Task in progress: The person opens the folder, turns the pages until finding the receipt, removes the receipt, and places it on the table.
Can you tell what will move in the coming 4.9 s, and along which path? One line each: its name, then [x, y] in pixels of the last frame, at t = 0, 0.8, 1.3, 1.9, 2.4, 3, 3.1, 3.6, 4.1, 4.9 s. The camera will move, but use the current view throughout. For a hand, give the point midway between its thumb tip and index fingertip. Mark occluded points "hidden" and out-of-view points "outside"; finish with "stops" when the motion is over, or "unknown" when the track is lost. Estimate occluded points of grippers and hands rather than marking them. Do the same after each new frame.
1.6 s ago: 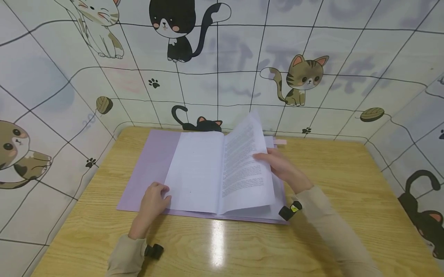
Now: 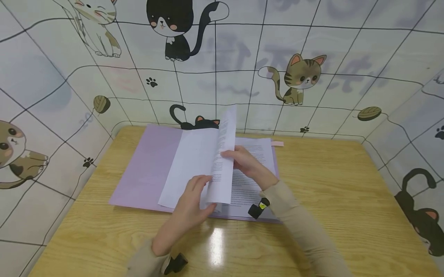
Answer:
small-print white page: [223, 162] [214, 163] [202, 165] [197, 165] [196, 169] stops
left hand: [216, 192] [197, 187] [182, 183] [172, 186] [172, 192] [172, 195] stops
right hand: [222, 151] [221, 152] [232, 154] [247, 151] [257, 145] [269, 136] [271, 135] [275, 130] stops

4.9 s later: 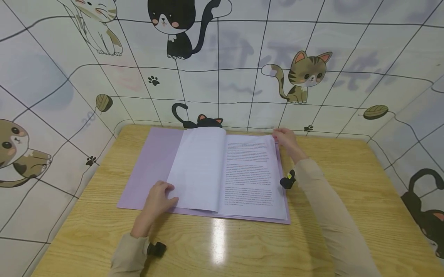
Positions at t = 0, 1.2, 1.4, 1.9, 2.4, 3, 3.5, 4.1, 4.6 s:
small-print white page: [251, 174] [251, 170] [251, 169] [251, 167] [249, 167] [246, 166] [242, 163] [234, 162] [225, 165]
left hand: [177, 195] [177, 194] [177, 194] [177, 194] [177, 194] [177, 194] [177, 194] [177, 194] [192, 194]
right hand: [277, 132] [271, 141] [269, 142] [266, 148] [264, 152] [257, 155] [248, 154] [236, 150] [225, 149]

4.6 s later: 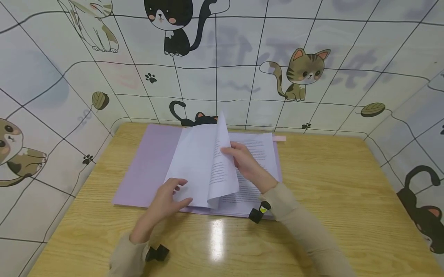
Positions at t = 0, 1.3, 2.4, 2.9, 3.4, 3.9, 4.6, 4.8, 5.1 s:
small-print white page: [223, 163] [210, 157] [198, 168] stops
left hand: [190, 192] [196, 181] [171, 185] [172, 193] stops
right hand: [223, 148] [213, 152] [243, 151] [255, 148] [265, 139] [271, 134] [275, 132] [275, 135] [275, 137]

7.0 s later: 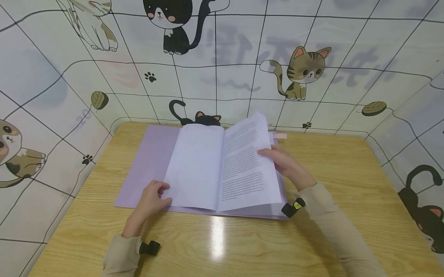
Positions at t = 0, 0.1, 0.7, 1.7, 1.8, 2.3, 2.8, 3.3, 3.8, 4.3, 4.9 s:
small-print white page: [247, 164] [246, 164] [240, 162] [213, 160] [210, 160] [206, 159] [204, 159] [202, 159] [195, 161] [193, 164] [194, 166]
left hand: [171, 195] [171, 195] [171, 195] [173, 196] [174, 196] [183, 197] [195, 192] [187, 186] [172, 184] [166, 183] [168, 194]
right hand: [258, 151] [257, 151] [244, 149] [211, 152] [209, 152] [204, 152] [202, 153] [201, 153] [211, 152] [240, 143] [265, 135]

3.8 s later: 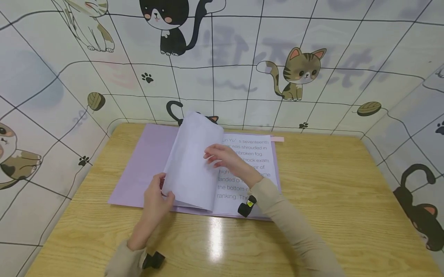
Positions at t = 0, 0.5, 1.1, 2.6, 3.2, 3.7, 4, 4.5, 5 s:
large-print white page: [246, 173] [246, 173] [246, 173] [246, 173] [246, 171] [245, 169] [246, 167] [245, 165] [243, 162]
left hand: [169, 184] [163, 184] [166, 195] stops
right hand: [208, 152] [237, 143] [262, 135] [276, 131] [271, 132] [269, 136] [266, 138] [261, 143] [255, 145]

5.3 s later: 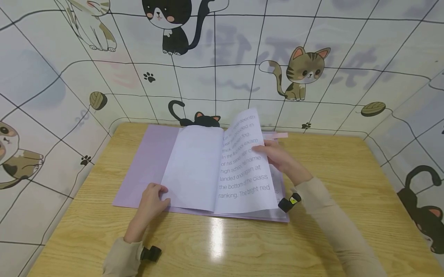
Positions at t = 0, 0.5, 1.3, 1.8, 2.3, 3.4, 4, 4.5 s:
large-print white page: [244, 164] [238, 162] [226, 161] [220, 160] [214, 160] [201, 164] [196, 162] [193, 164]
left hand: [169, 197] [170, 197] [174, 196] [189, 193] [200, 198] [177, 188] [169, 188] [165, 191]
right hand: [253, 148] [241, 150] [225, 150] [219, 150] [213, 149] [213, 152] [228, 151] [243, 153]

